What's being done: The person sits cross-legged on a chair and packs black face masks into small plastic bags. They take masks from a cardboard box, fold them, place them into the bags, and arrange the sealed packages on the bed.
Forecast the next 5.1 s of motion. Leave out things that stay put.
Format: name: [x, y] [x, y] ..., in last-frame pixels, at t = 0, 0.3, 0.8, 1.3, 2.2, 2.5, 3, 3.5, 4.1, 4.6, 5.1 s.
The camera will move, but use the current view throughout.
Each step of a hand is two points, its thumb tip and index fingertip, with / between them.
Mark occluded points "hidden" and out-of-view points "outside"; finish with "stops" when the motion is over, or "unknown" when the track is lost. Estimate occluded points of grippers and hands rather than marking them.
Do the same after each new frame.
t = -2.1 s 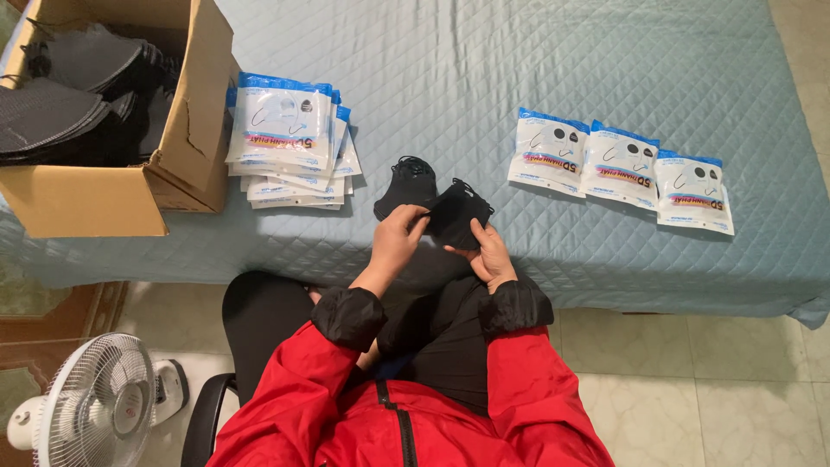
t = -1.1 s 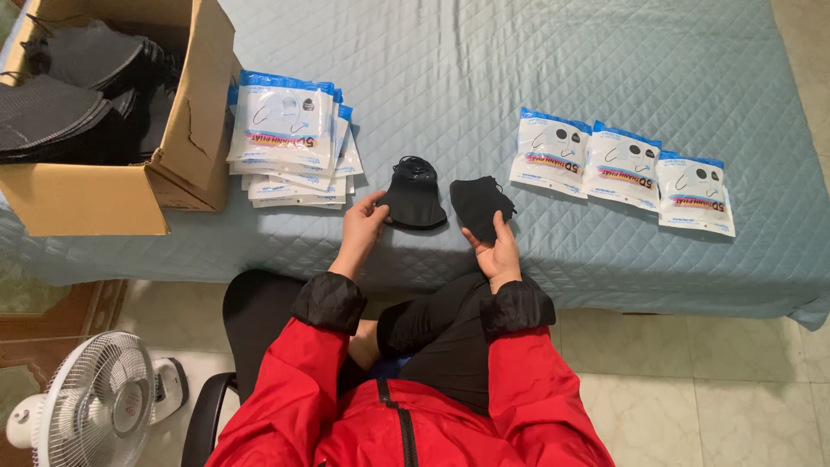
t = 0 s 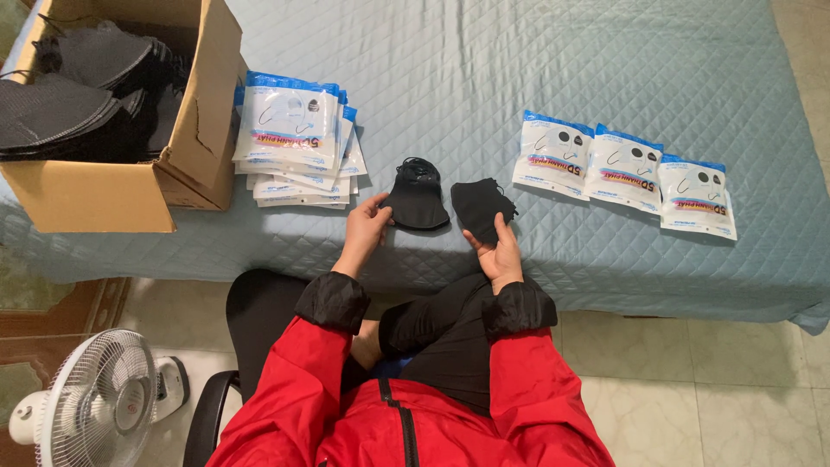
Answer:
bunch of black face masks: [481, 209] [481, 209] [481, 209] [481, 209] [476, 212] [465, 217] [459, 218] [461, 219] [480, 214] stops
black face mask: hidden hidden hidden hidden hidden hidden hidden [457, 217] [438, 195] [415, 194] [415, 194]
left hand: [388, 210]/[387, 195] [388, 210]/[387, 195] [388, 210]/[388, 196] [388, 210]/[386, 196] [388, 211]/[387, 196] [388, 206]/[389, 192] [426, 221]/[419, 194] [432, 224]/[431, 210] [410, 203]/[407, 196] [389, 207]/[388, 192] [389, 208]/[387, 194]
right hand: [500, 212]/[492, 208] [499, 212]/[492, 208] [499, 212]/[490, 208] [500, 212]/[491, 208] [501, 210]/[485, 207] [488, 215]/[473, 211] [481, 219]/[468, 215] [475, 220]/[464, 214] [489, 216]/[481, 208] [499, 212]/[493, 208] [497, 214]/[491, 208]

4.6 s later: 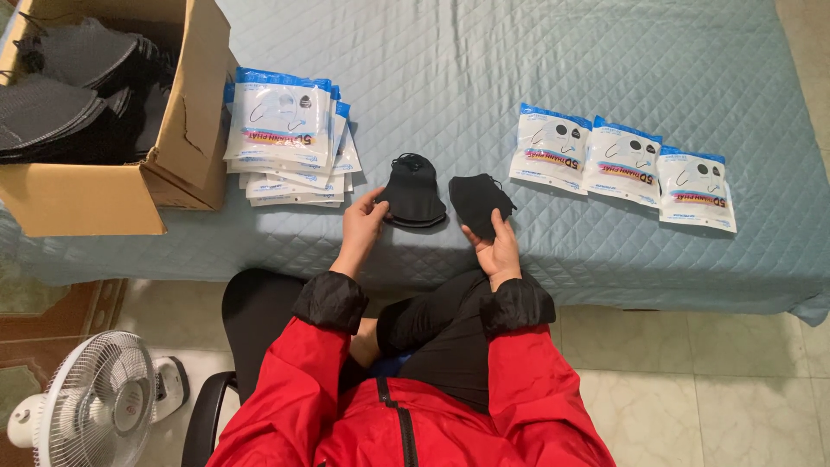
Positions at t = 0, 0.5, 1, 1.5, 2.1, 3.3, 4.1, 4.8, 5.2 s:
bunch of black face masks: [479, 205] [477, 205] [476, 206] [467, 210] [456, 217] [478, 204] [475, 207] [470, 210] [465, 212]
black face mask: hidden hidden hidden hidden [453, 216] [410, 191] stops
left hand: [385, 205]/[384, 190] [385, 206]/[383, 191] [384, 205]/[383, 191] [383, 203]/[379, 189] [423, 218]/[418, 196] [388, 206]/[387, 193] [385, 208]/[382, 192] [381, 207]/[379, 190] [379, 205]/[377, 190]
right hand: [496, 208]/[490, 204] [495, 210]/[488, 204] [494, 210]/[487, 204] [490, 209]/[474, 204] [476, 216]/[462, 211] [499, 208]/[491, 204] [496, 209]/[488, 206] [495, 208]/[480, 206] [493, 209]/[474, 206]

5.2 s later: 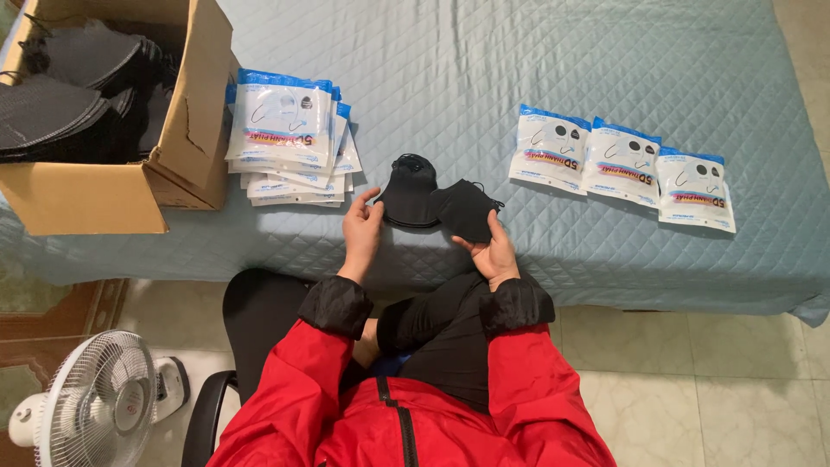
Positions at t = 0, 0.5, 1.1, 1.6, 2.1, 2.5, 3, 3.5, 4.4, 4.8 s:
black face mask: hidden hidden [452, 211] [420, 184] [411, 190] [411, 190] [411, 190] [411, 190] hidden hidden
black face mask: hidden hidden hidden hidden hidden hidden hidden hidden [436, 201] [411, 191]
left hand: [379, 205]/[378, 190] [425, 222]/[421, 194] [425, 218]/[426, 211] [390, 196]/[390, 190] [382, 207]/[380, 192] [381, 205]/[380, 193] [378, 203]/[377, 190] [429, 222]/[422, 192] [405, 201]/[408, 197] [380, 201]/[378, 197]
right hand: [493, 208]/[474, 206] [481, 216]/[466, 210] [477, 215]/[463, 211] [500, 207]/[486, 201] [504, 206]/[487, 203] [506, 205]/[484, 202] [495, 208]/[477, 204] [482, 214]/[467, 210] [487, 210]/[471, 204] [506, 205]/[489, 202]

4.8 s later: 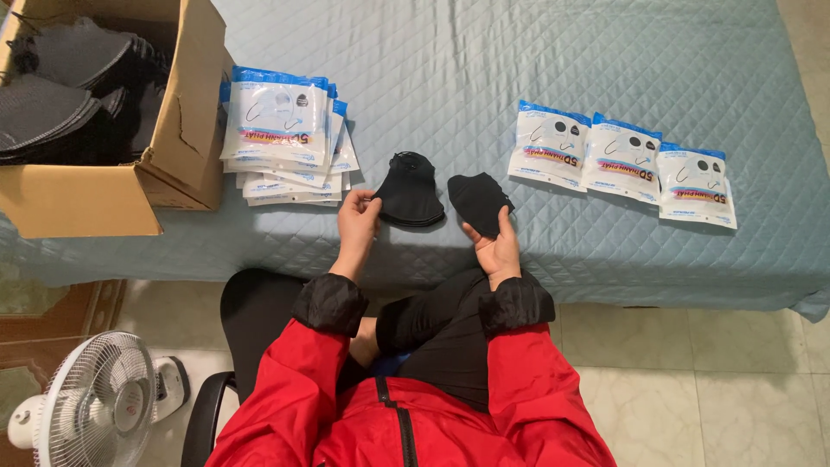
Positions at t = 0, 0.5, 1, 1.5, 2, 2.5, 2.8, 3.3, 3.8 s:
bunch of black face masks: [479, 204] [476, 203] [475, 204] [472, 209] [469, 217] [461, 217] [477, 212] stops
black face mask: hidden hidden hidden hidden hidden [459, 218] [433, 173] [411, 186] [411, 186]
left hand: [377, 200]/[376, 197] [383, 198]/[385, 187] [426, 203]/[417, 175] [423, 188]/[418, 168] [446, 221]/[442, 196] [428, 210]/[430, 204] [393, 180]/[395, 169] [377, 197]/[381, 183] [376, 196]/[381, 186]
right hand: [505, 204]/[488, 200] [505, 204]/[487, 200] [504, 204]/[486, 201] [505, 206]/[482, 203] [497, 213]/[479, 211] [491, 216]/[477, 210] [506, 214]/[490, 209] stops

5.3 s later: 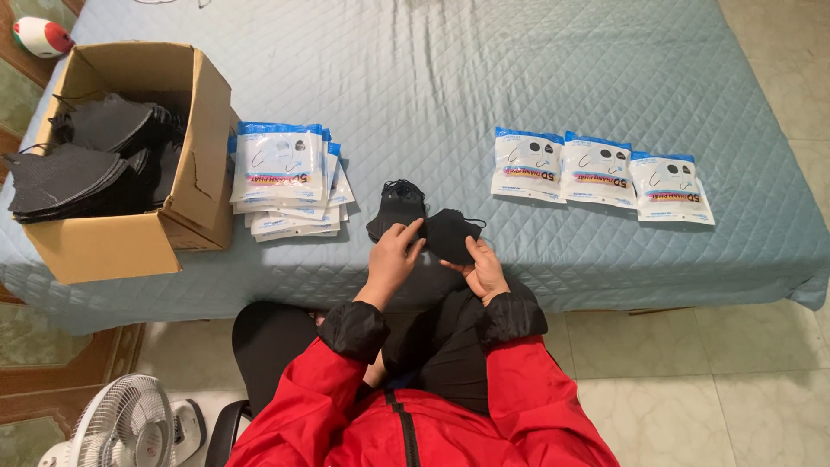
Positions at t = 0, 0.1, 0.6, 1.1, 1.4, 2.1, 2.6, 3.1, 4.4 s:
bunch of black face masks: [450, 236] [450, 236] [450, 239] [467, 232] [469, 225] [455, 231] [448, 234] [460, 230] hidden
black face mask: hidden hidden [446, 236] [430, 212] [403, 216] [403, 216] [403, 216] hidden hidden
black face mask: hidden hidden hidden hidden hidden hidden [446, 232] [417, 200] hidden
left hand: [423, 241]/[421, 221] [424, 241]/[419, 219] [425, 246]/[417, 231] [400, 222]/[403, 212] [378, 230]/[379, 217] [390, 226]/[388, 211] [423, 239]/[420, 223] [386, 210]/[386, 205] [364, 214]/[372, 212]
right hand: [467, 236]/[459, 233] [468, 236]/[460, 232] [465, 237]/[459, 237] [483, 230]/[474, 224] [496, 227]/[483, 224] [479, 232]/[474, 228] [469, 235]/[463, 233] [480, 233]/[472, 233] [415, 219]/[422, 207]

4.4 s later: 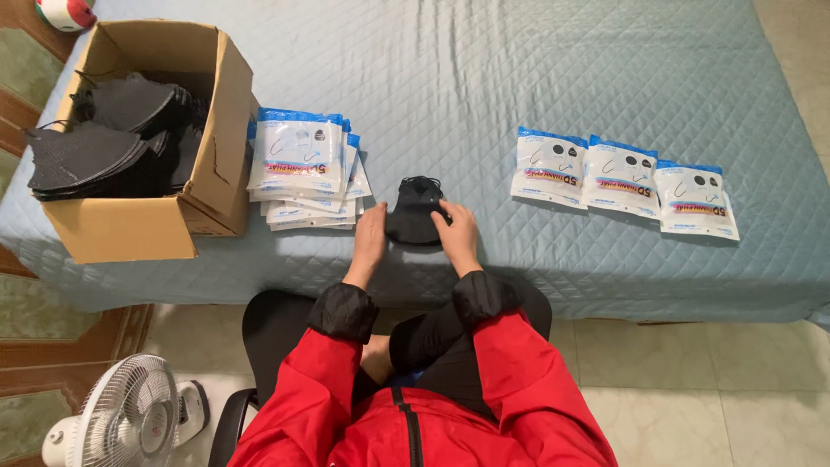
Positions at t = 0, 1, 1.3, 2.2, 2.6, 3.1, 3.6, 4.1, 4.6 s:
stack of black face masks: [415, 215] [389, 246] [377, 288] [272, 322] [251, 318] [274, 333] [322, 389] [362, 416] [371, 407]
white and blue plastic bag: hidden hidden hidden hidden hidden [380, 201] [401, 271] [427, 288] [423, 291]
left hand: [382, 207]/[389, 204] [400, 235]/[401, 238] [386, 264]/[388, 272] [348, 300]/[350, 284] [348, 300]/[348, 284] [355, 305]/[354, 285] [382, 335]/[380, 306] [398, 340]/[390, 301] [390, 338]/[379, 301]
right hand: [431, 214]/[438, 203] [421, 243]/[425, 235] [428, 261]/[431, 268] [327, 243]/[331, 237] [325, 183]/[325, 178] [396, 231]/[397, 231] [407, 314]/[402, 304] [426, 323]/[430, 327] [407, 336]/[409, 340]

